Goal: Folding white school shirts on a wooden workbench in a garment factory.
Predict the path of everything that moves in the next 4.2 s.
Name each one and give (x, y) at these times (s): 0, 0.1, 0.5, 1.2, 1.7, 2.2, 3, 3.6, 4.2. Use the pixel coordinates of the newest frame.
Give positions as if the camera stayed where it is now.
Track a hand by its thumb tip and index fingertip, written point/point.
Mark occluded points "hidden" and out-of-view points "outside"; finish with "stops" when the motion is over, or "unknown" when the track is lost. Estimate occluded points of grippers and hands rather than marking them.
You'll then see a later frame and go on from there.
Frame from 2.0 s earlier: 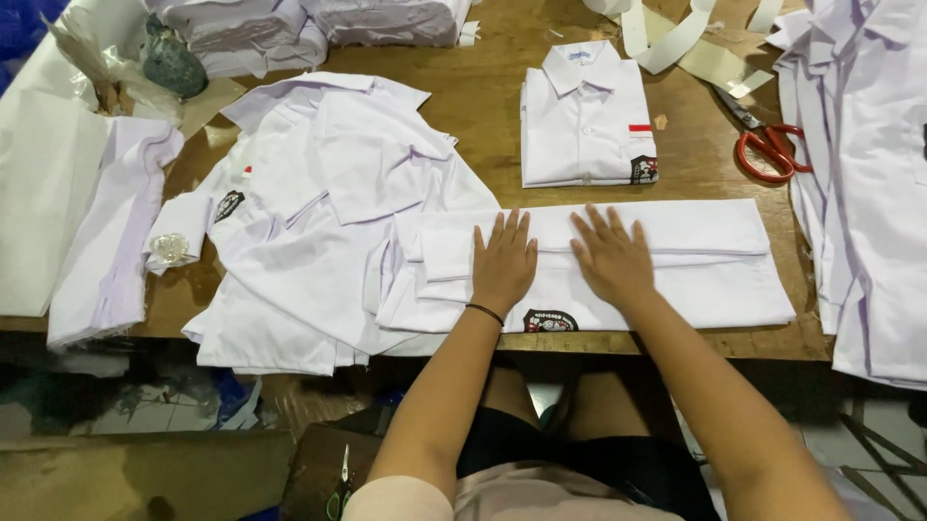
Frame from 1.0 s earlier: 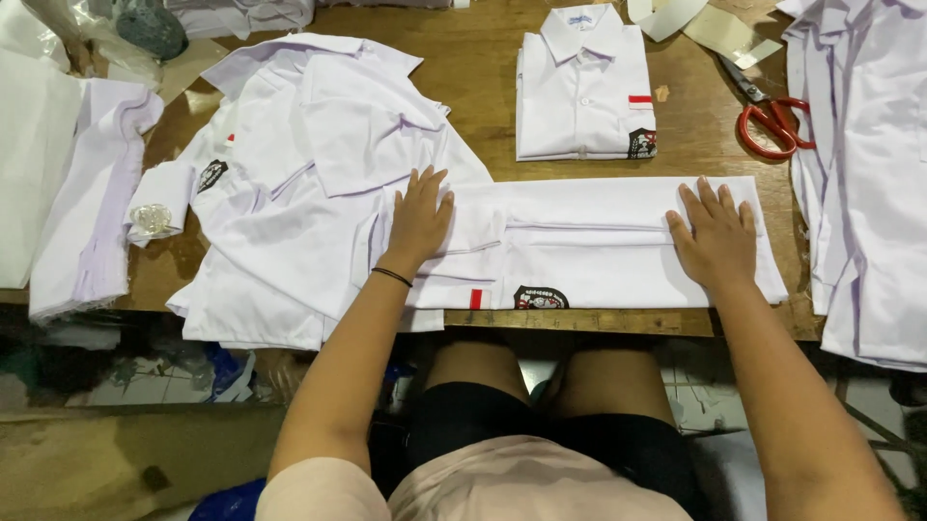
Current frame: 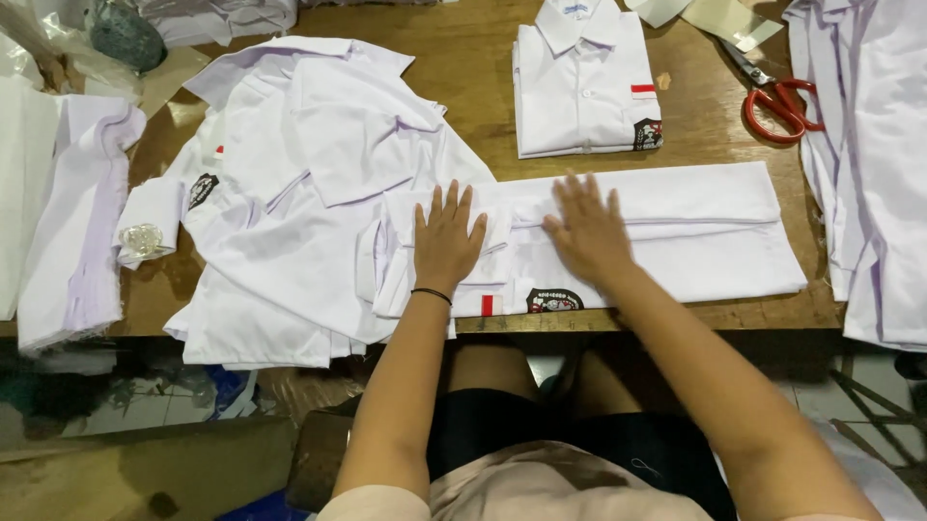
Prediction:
right hand: (542, 217)/(557, 186) (490, 226)/(501, 195) (523, 225)/(536, 195) (687, 208)/(703, 181) (581, 233)/(587, 197) (683, 217)/(693, 185) (555, 230)/(557, 199) (634, 218)/(640, 189) (583, 251)/(585, 216)

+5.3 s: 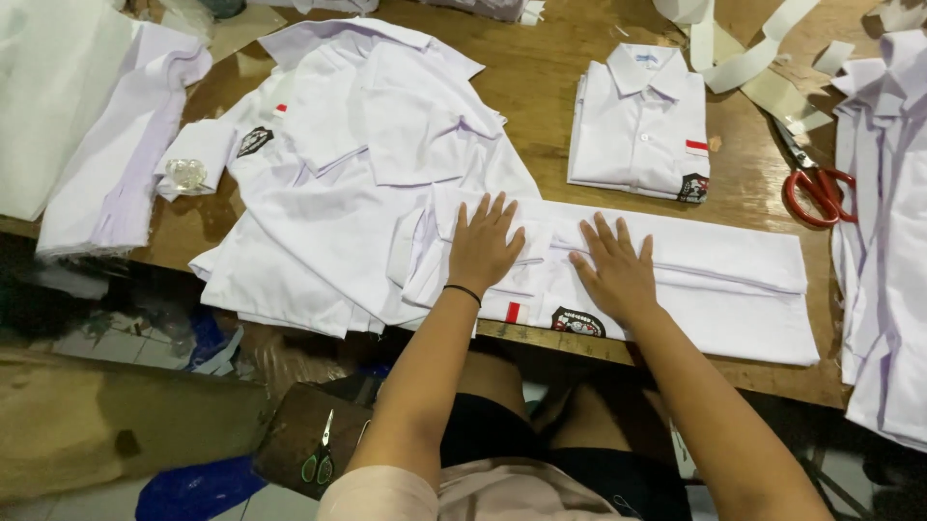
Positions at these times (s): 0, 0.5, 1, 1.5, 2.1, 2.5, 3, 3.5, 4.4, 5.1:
white school shirt with flag patch: (608, 275) (597, 273) (588, 272) (593, 268) (592, 269) (592, 272) (602, 274) (605, 273) (596, 279) (581, 272)
left hand: (523, 229)/(514, 205) (446, 257)/(446, 240) (417, 284)/(409, 285) (419, 278)/(403, 295) (407, 290)/(386, 314) (408, 305)/(395, 310) (567, 272)/(558, 240) (561, 286)/(547, 240) (708, 319)/(702, 279) (707, 237)/(703, 246)
right hand: (571, 253)/(584, 225) (615, 257)/(619, 236) (785, 331)/(810, 328) (793, 337)/(809, 338) (806, 329)/(812, 362) (798, 332)/(810, 348) (579, 281)/(589, 251) (717, 285)/(733, 262) (780, 276)/(797, 278) (721, 289)/(745, 248)

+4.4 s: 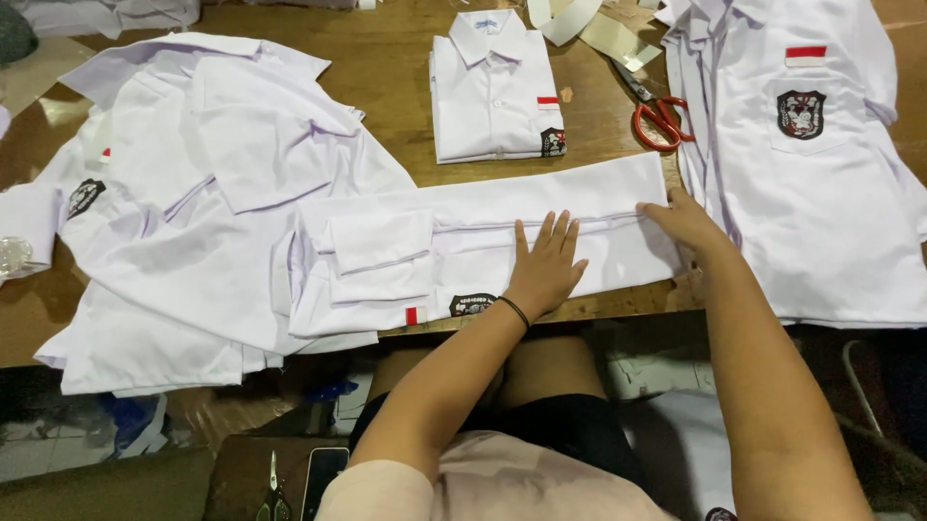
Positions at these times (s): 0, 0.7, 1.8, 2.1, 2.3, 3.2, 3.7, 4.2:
white school shirt with flag patch: (485, 249) (459, 248) (445, 267) (440, 263) (438, 263) (448, 251) (432, 255) (434, 258)
left hand: (586, 261)/(575, 225) (562, 186)/(567, 194) (559, 179)/(536, 182) (572, 177)/(561, 178) (572, 176)/(560, 180) (531, 237)/(537, 221) (517, 228)/(520, 218) (520, 239)/(518, 232)
right hand: (636, 205)/(654, 203) (578, 233)/(593, 189) (584, 288)/(599, 272) (596, 293)/(593, 286) (593, 295)/(586, 292) (577, 301)/(568, 281) (539, 243)/(535, 230) (550, 244)/(549, 230)

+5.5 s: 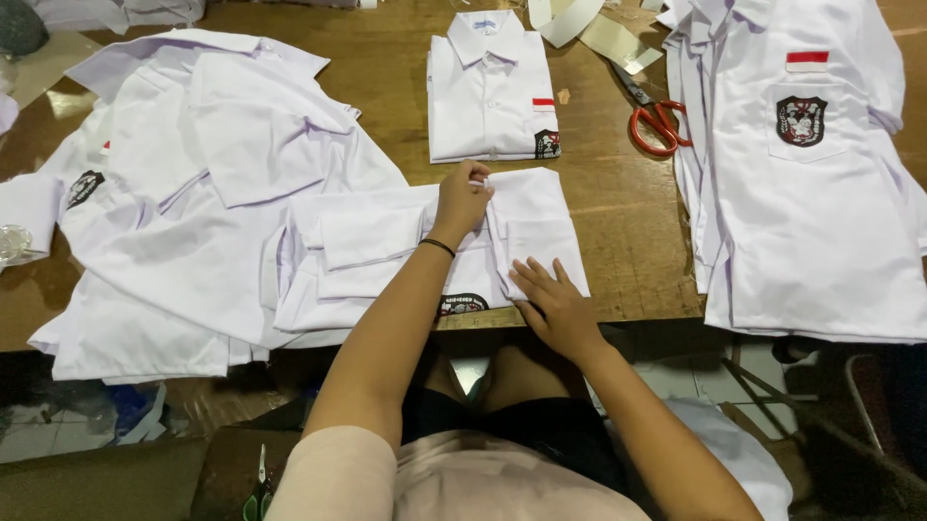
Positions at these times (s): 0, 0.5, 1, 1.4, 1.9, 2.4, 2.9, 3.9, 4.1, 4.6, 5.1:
white school shirt with flag patch: (426, 253) (429, 249) (427, 251) (429, 253) (426, 254) (430, 253) (426, 250) (428, 255) (427, 255) (428, 250) (385, 250)
left hand: (490, 191)/(486, 174) (535, 232)/(537, 206) (538, 249)/(535, 212) (541, 250)/(534, 214) (542, 247)/(534, 212) (545, 248)/(534, 212) (541, 253)/(535, 212) (544, 253)/(533, 214) (533, 242)/(523, 208) (509, 234)/(514, 216) (439, 188)/(444, 187)
right hand: (514, 303)/(504, 273) (536, 288)/(527, 278) (524, 222)/(540, 195) (527, 199)/(548, 174) (536, 266)/(557, 231) (565, 308)/(581, 289) (517, 222)/(524, 195) (552, 219)/(568, 196) (574, 226)/(584, 213) (552, 236)/(569, 210) (436, 225)/(432, 175)

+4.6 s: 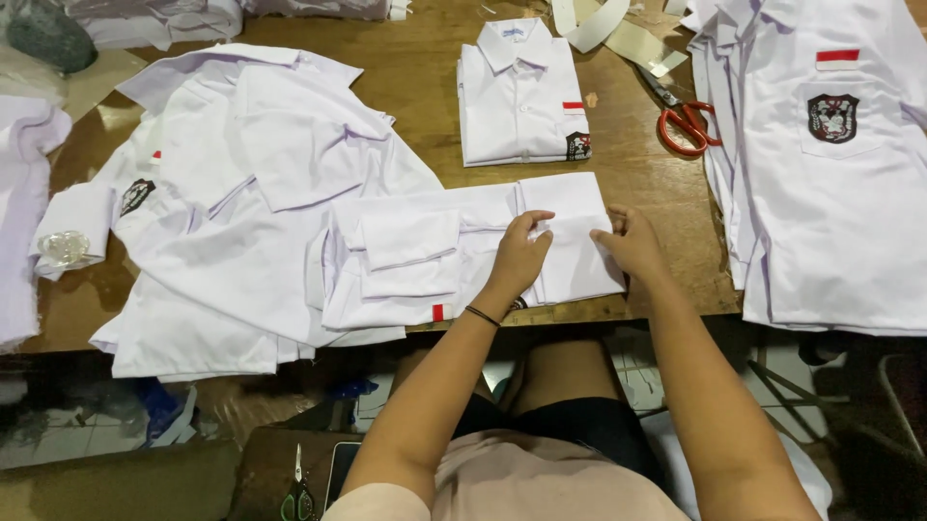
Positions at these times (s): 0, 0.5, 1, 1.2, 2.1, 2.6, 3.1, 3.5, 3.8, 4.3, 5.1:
white school shirt with flag patch: (466, 250) (434, 249) (413, 239) (399, 246) (391, 252) (391, 255) (394, 255) (395, 254) (396, 254) (400, 254) (393, 257)
left hand: (549, 233)/(553, 216) (490, 188)/(489, 187) (393, 223)/(400, 207) (357, 232)/(364, 221) (337, 251)/(338, 224) (375, 250)/(362, 223) (377, 251)/(361, 223) (459, 265)/(440, 232) (470, 277)/(441, 234) (479, 293)/(441, 236) (489, 336)/(478, 292)
right hand: (589, 235)/(604, 209) (484, 224)/(481, 175) (435, 304)/(445, 261) (433, 300)/(455, 257) (431, 299)/(410, 272) (437, 297)/(417, 282) (466, 303)/(456, 281) (466, 183)/(457, 175) (447, 185)/(448, 176) (443, 190)/(449, 193) (425, 248)/(410, 232)

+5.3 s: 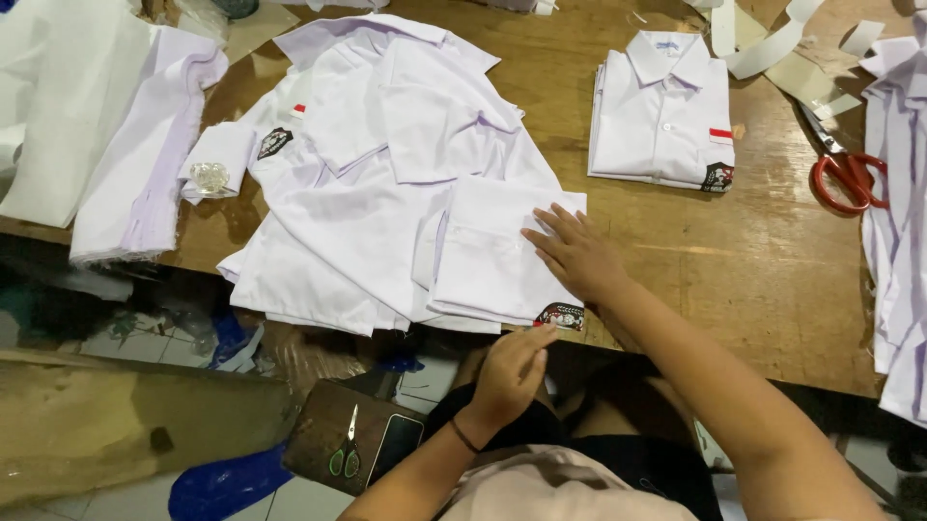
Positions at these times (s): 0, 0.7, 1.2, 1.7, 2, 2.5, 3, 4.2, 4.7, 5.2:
white school shirt with flag patch: (505, 252) (507, 253) (587, 248) (652, 280) (650, 280) (642, 279) (645, 274) stops
left hand: (541, 351)/(554, 328) (448, 295)/(446, 270) (513, 251)/(485, 210) (585, 255)/(570, 210) (582, 212)/(574, 200) (579, 208)/(575, 207) (577, 204)/(576, 206) (671, 370)/(698, 332) (682, 363)/(702, 328) (668, 366)/(699, 329)
right hand: (535, 253)/(524, 235) (472, 292)/(458, 258) (659, 188)/(648, 200) (721, 262)/(738, 246) (734, 267)/(735, 251) (699, 219)/(695, 204) (744, 205)/(732, 205) (707, 210)/(696, 201) (651, 261)/(648, 254) (650, 265)/(652, 261)

